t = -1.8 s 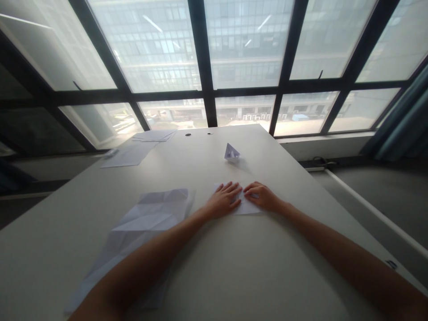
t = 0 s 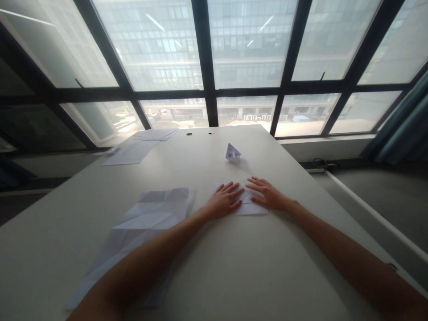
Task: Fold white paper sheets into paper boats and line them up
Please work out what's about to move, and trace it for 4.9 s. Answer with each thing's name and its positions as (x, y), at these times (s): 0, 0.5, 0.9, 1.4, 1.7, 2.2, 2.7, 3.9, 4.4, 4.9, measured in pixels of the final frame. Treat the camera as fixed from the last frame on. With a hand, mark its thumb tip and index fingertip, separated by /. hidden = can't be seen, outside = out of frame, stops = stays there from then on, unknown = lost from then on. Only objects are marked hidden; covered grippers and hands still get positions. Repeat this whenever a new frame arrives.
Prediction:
right hand: (252, 199)/(245, 186) (252, 198)/(243, 192) (250, 200)/(244, 197) (250, 200)/(240, 189) stops

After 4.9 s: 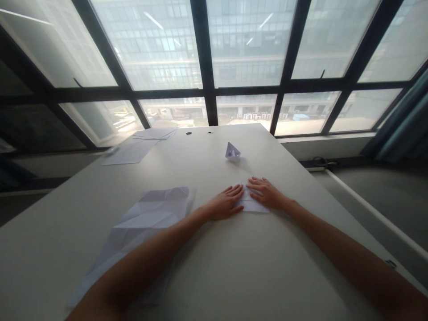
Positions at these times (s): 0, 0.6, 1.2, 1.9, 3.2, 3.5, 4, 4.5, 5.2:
white paper sheet folded into a small shape: (246, 199) (247, 199) (247, 199) (247, 199) (247, 199) (247, 199) (247, 199) (245, 196) (242, 189)
left hand: (244, 209)/(246, 190) (244, 211)/(247, 191) (245, 213)/(247, 190) (245, 213)/(247, 190) (245, 213)/(247, 190) (245, 213)/(246, 190) (244, 212)/(247, 190) (244, 209)/(246, 189) (241, 200)/(241, 193)

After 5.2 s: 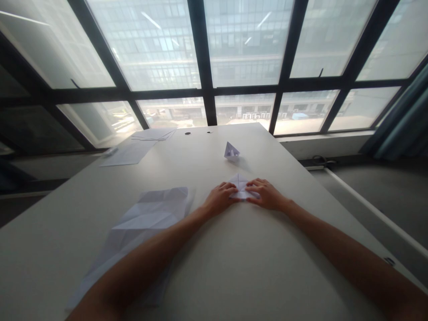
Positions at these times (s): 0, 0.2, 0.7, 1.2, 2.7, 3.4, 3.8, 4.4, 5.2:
left hand: (240, 199)/(240, 192) (238, 196)/(240, 192) (228, 187)/(234, 181) (236, 193)/(243, 187) (236, 195)/(239, 184) (230, 189)/(234, 184) (223, 185)/(233, 183) (242, 200)/(244, 187) (243, 203)/(248, 191)
right hand: (247, 199)/(245, 192) (248, 196)/(245, 192) (253, 186)/(248, 184) (254, 187)/(251, 188) (249, 194)/(243, 184) (254, 184)/(252, 186) (259, 184)/(253, 185) (256, 187)/(251, 188) (252, 186)/(257, 183)

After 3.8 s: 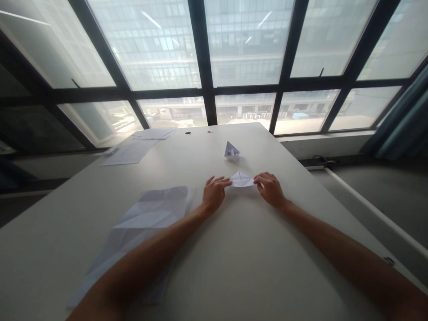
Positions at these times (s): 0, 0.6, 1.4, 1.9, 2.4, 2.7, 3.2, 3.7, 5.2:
left hand: (224, 185)/(234, 183) (242, 200)/(244, 187) (243, 203)/(248, 191) (242, 202)/(248, 192) (229, 181)/(223, 173) (226, 179)/(225, 179) (228, 179)/(228, 178) (230, 180)/(230, 182) (231, 181)/(231, 183)

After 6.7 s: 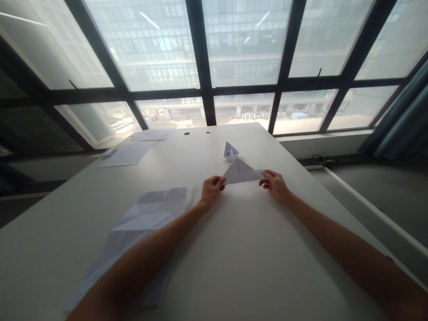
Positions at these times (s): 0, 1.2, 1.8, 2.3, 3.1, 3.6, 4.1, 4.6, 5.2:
white paper sheet folded into a small shape: (241, 173) (239, 171) (239, 171) (242, 172) (241, 173) (243, 177) (245, 186) (241, 183) (243, 182)
left hand: (227, 177)/(226, 182) (226, 176)/(224, 181) (225, 176)/(224, 180) (228, 177)/(226, 182) (227, 178)/(227, 180) (227, 183)/(229, 175) (231, 196)/(245, 188) (232, 191)/(236, 185) (235, 193)/(236, 183)
right hand: (262, 173)/(260, 174) (263, 175)/(258, 174) (257, 176)/(256, 180) (262, 173)/(266, 170) (261, 173)/(261, 175) (262, 175)/(264, 174) (262, 181)/(260, 185) (247, 190)/(248, 180) (252, 186)/(256, 176)

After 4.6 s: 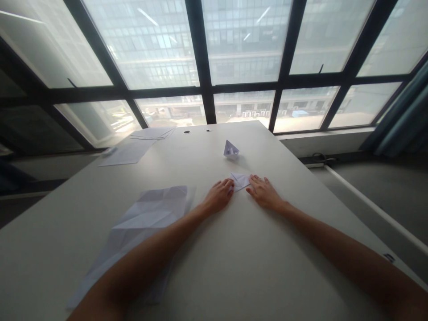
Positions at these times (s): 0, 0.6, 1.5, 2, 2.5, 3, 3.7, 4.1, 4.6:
left hand: (232, 189)/(236, 184) (235, 192)/(236, 182) (232, 188)/(229, 182) (230, 183)/(230, 180) (231, 183)/(230, 169) (233, 181)/(232, 174) (240, 197)/(246, 192) (241, 198)/(247, 194) (243, 201)/(246, 189)
right hand: (247, 188)/(248, 179) (252, 184)/(256, 174) (251, 184)/(252, 183) (248, 182)/(251, 178) (251, 181)/(244, 175) (249, 187)/(242, 178) (251, 186)/(246, 178) (249, 188)/(244, 185) (249, 188)/(245, 185)

